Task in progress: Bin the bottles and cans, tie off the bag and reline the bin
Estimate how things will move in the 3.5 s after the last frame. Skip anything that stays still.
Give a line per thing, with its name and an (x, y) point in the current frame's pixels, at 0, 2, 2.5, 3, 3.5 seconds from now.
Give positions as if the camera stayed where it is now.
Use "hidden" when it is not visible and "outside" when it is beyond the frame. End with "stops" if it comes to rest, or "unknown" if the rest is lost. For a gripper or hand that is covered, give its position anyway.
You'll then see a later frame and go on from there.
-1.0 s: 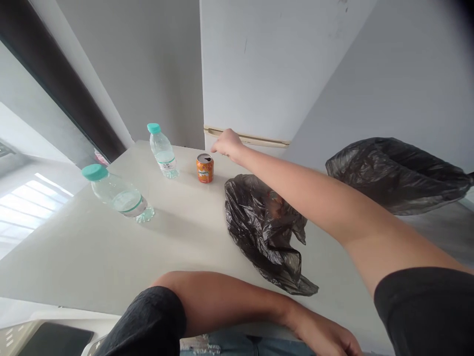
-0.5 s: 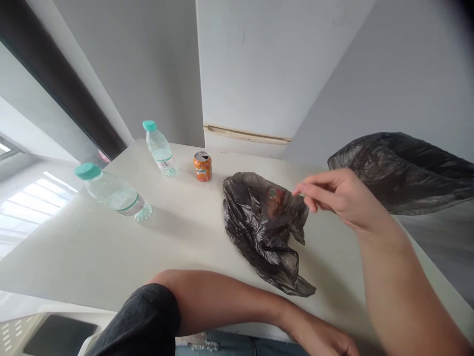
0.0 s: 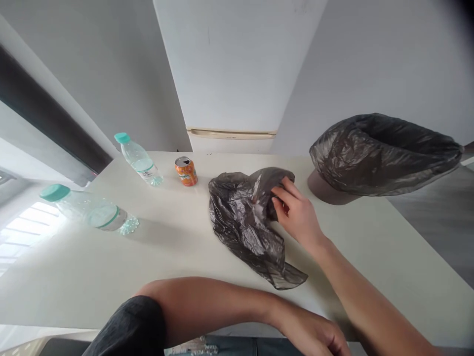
orange soda can: hidden hidden (183, 213) (166, 212) (168, 213)
loose black plastic bag: (250, 223) (254, 222) (254, 222) (254, 222) (265, 227)

